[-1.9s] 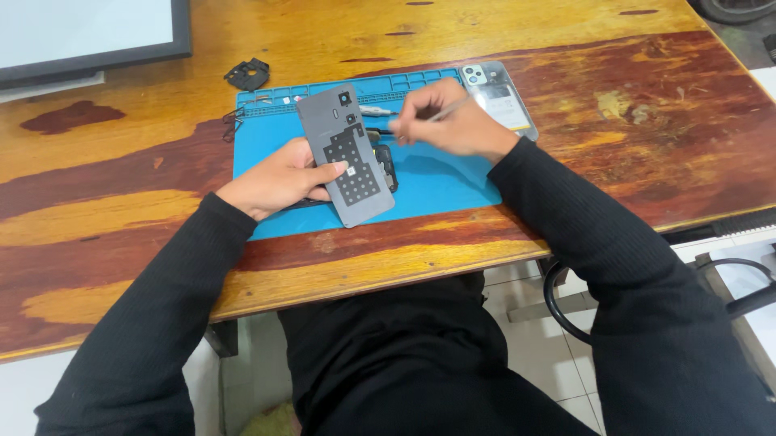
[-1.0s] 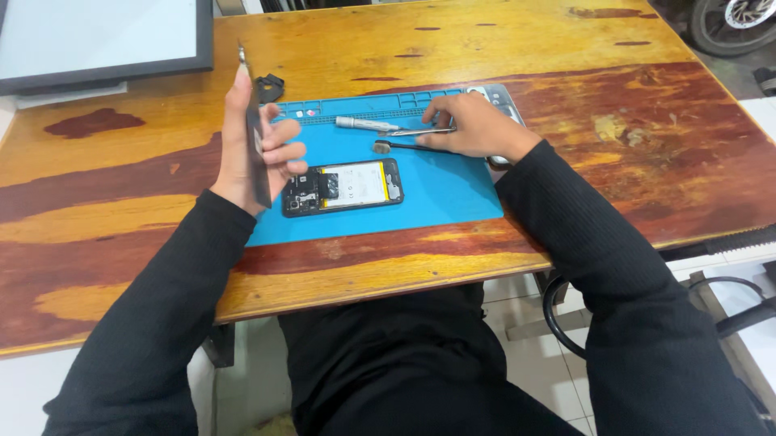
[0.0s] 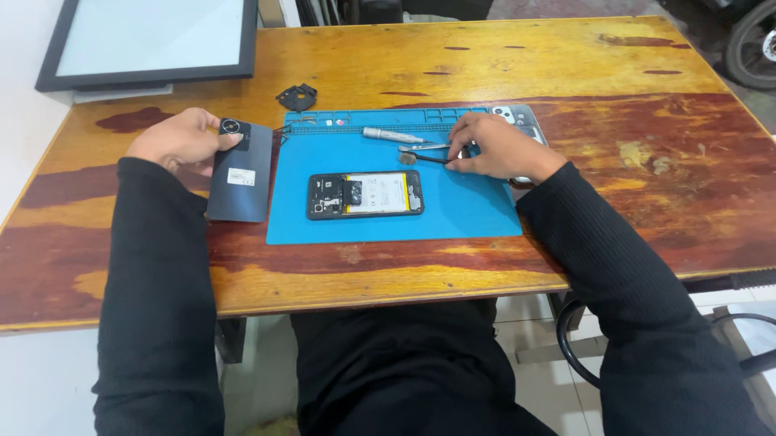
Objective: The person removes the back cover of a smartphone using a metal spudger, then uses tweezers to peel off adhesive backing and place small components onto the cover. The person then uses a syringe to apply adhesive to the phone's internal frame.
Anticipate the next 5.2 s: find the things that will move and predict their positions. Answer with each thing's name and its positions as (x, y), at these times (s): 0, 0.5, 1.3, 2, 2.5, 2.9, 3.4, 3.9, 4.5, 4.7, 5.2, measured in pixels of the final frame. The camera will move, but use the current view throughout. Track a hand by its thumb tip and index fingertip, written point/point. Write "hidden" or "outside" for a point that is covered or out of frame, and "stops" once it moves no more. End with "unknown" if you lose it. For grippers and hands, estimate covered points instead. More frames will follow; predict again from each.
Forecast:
black cleaning brush: (434, 160) (448, 122) (457, 193) (438, 188) (364, 127) stops
silver precision screwdriver: (393, 136) (393, 136) (393, 136) (418, 99) (446, 120) (429, 133) (426, 142) (424, 137) (418, 142) (416, 146) (415, 149)
left hand: (238, 136)/(225, 136) (270, 127)/(223, 115) (363, 229)/(361, 178) (395, 189)/(397, 177) (322, 145)/(307, 104) (359, 168)/(356, 136) (368, 181)/(368, 155) stops
right hand: (455, 167)/(454, 162) (458, 138)/(460, 132) (452, 148)/(452, 139) (432, 111)/(439, 105) (434, 141)/(436, 124) (422, 157)/(425, 104) (417, 164)/(416, 116) (411, 156)/(405, 103) (405, 156)/(403, 110) (400, 161)/(398, 113) (398, 167)/(397, 126)

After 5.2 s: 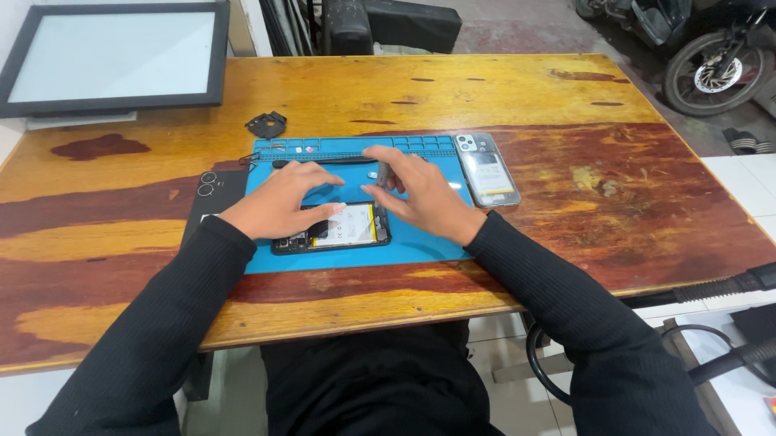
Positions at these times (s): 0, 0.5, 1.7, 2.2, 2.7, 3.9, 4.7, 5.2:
silver precision screwdriver: (383, 177) (387, 180) (381, 178) (381, 189) (382, 180) (395, 194) (378, 201) (392, 190)
left hand: (339, 211)/(340, 186) (339, 213)/(341, 187) (354, 213)/(364, 183) (364, 196)/(365, 197) (357, 244)/(361, 194) (348, 254)/(356, 206) (375, 250)/(366, 215) (339, 253)/(339, 187)
right hand: (369, 193)/(366, 155) (370, 194)/(373, 162) (376, 185)/(357, 143) (377, 168)/(364, 144) (375, 190)/(364, 150) (380, 209)/(368, 185) (376, 196)/(365, 174) (376, 202)/(367, 182)

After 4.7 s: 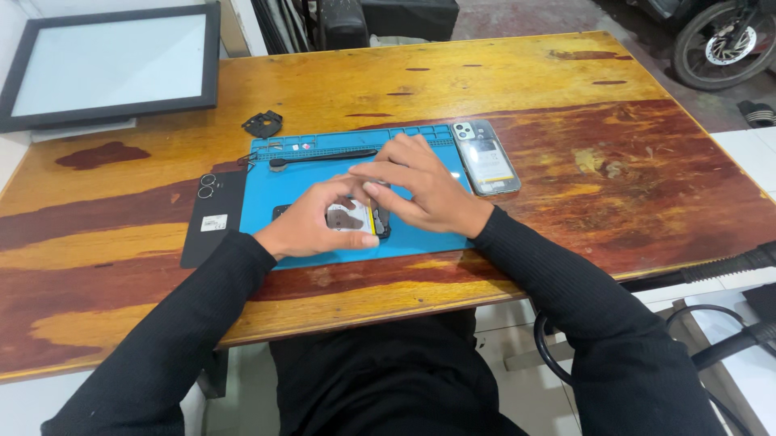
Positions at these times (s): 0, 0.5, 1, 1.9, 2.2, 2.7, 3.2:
opened smartphone with exposed battery: (335, 219) (332, 221) (330, 223) (380, 223) stops
silver precision screwdriver: (370, 196) (385, 185) (383, 184) (372, 183) (371, 179) (355, 192) (351, 197)
left hand: (372, 245)/(362, 211) (336, 250)/(334, 184) (300, 257)/(295, 205) (348, 211)/(353, 198) (351, 208)/(354, 203) (343, 187)/(351, 189) (337, 185)/(349, 199)
right hand: (369, 191)/(356, 170) (370, 197)/(359, 178) (382, 202)/(364, 170) (366, 191)/(360, 163) (361, 192)/(359, 158) (356, 179)/(342, 158) (351, 186)/(345, 168)

